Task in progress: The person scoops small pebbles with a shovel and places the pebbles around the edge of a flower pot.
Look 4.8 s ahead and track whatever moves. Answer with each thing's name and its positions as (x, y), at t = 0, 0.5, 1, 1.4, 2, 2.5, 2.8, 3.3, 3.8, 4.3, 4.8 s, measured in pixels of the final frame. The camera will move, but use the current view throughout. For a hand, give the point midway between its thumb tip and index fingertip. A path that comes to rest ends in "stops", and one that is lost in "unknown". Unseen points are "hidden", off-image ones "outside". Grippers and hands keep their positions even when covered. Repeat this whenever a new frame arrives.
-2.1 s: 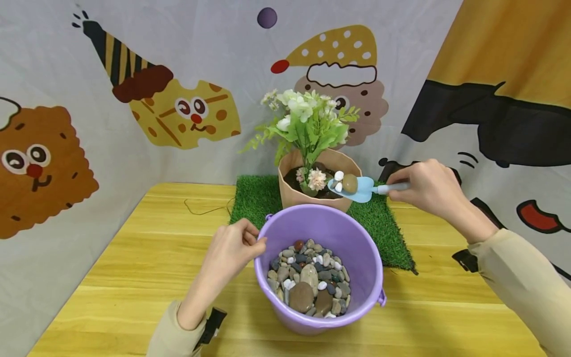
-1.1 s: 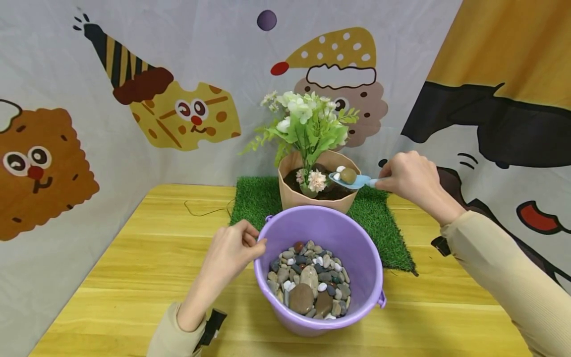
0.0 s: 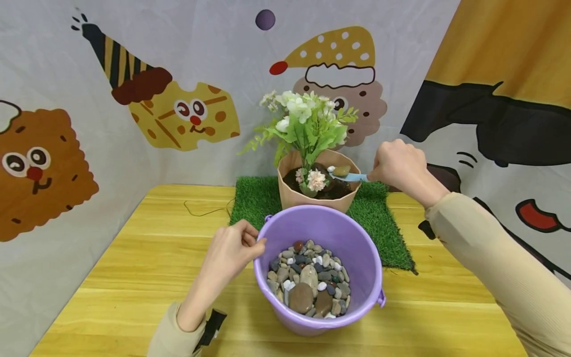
light blue toy shovel: (355, 178) (360, 174) (368, 190) (365, 211) (339, 258) (330, 275) (325, 279) (317, 275) (317, 266) (326, 251) (347, 226)
large flat brown stone: (301, 297) (301, 297) (301, 297) (301, 297) (301, 297) (301, 297) (299, 295) (295, 293) (288, 279) (295, 261) (315, 229)
right hand: (375, 178) (383, 176) (391, 194) (392, 216) (369, 252) (356, 264) (347, 269) (334, 264) (337, 252) (350, 239) (373, 218)

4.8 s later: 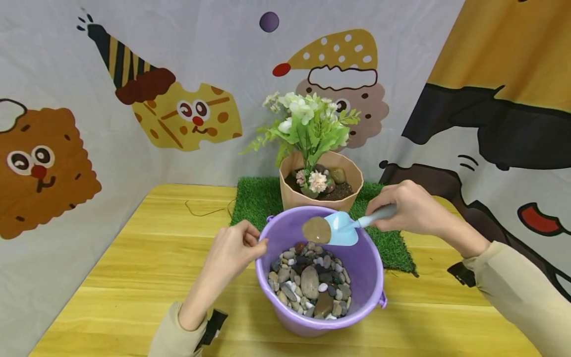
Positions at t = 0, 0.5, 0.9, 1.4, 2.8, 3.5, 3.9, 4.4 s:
light blue toy shovel: (349, 227) (364, 212) (370, 208) (374, 205) (381, 193) (383, 187) stops
large flat brown stone: (317, 230) (331, 211) (337, 206) (341, 202) (351, 188) (354, 183) (337, 192) (337, 192)
right hand: (374, 219) (389, 209) (395, 205) (400, 202) (406, 192) (404, 185) (406, 184) (408, 188)

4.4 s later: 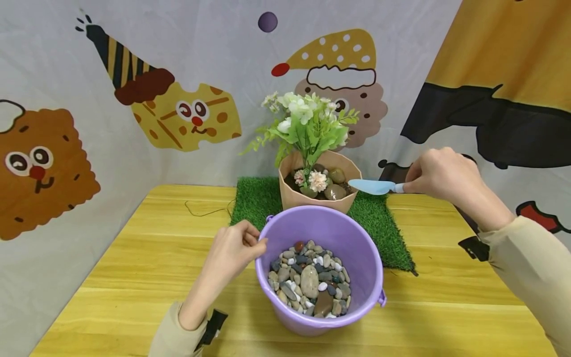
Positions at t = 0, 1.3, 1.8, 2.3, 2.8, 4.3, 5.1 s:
light blue toy shovel: (383, 187) (359, 222) (335, 246) (317, 261) (304, 263) stops
right hand: (407, 187) (390, 222) (366, 244) (342, 255) (325, 257) stops

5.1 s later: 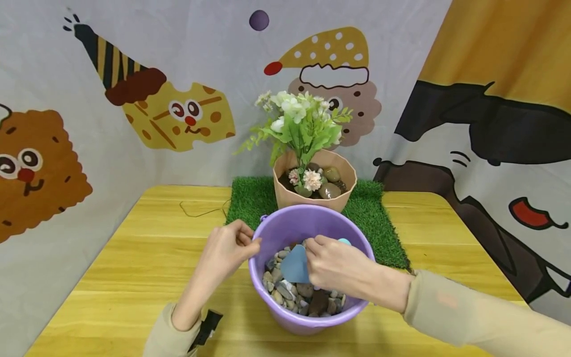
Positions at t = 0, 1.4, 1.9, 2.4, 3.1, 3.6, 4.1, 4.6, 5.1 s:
light blue toy shovel: (298, 264) (304, 269) (304, 274) (300, 277) (304, 263) (324, 239) (347, 210) (362, 192) (362, 184)
scoop of tan, white and gray pebbles: hidden hidden hidden (282, 294) (280, 272) (296, 244) (320, 208) (334, 189) (337, 186)
right hand: (316, 258) (321, 254) (324, 261) (319, 261) (327, 254) (346, 232) (373, 207) (388, 193) (390, 185)

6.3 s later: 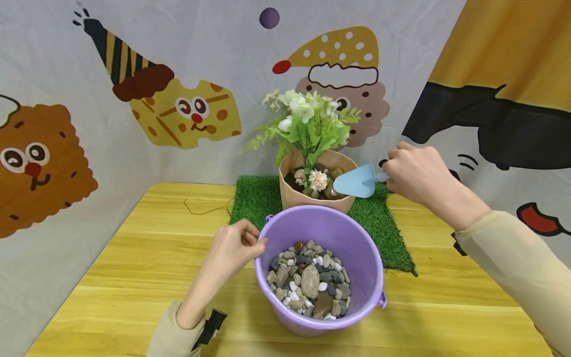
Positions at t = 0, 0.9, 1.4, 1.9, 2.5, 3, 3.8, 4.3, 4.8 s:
light blue toy shovel: (365, 180) (344, 222) (324, 245) (312, 249) (303, 249) (303, 249) (314, 254) (298, 259) (300, 263)
right hand: (399, 178) (376, 216) (351, 235) (334, 241) (321, 255) (318, 258) (335, 250) (317, 253) (320, 255)

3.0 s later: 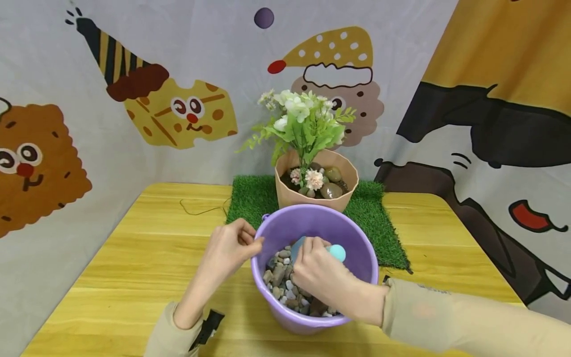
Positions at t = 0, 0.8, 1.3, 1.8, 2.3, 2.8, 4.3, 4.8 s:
light blue toy shovel: (299, 248) (310, 253) (294, 258) (296, 262) (304, 248) (321, 235) (364, 195) (360, 192)
scoop of small gray and white pebbles: hidden hidden (280, 267) (278, 271) (280, 252) (294, 238) (336, 191) (334, 189)
right hand: (314, 256) (331, 248) (313, 251) (316, 254) (325, 241) (344, 231) (385, 197) (380, 193)

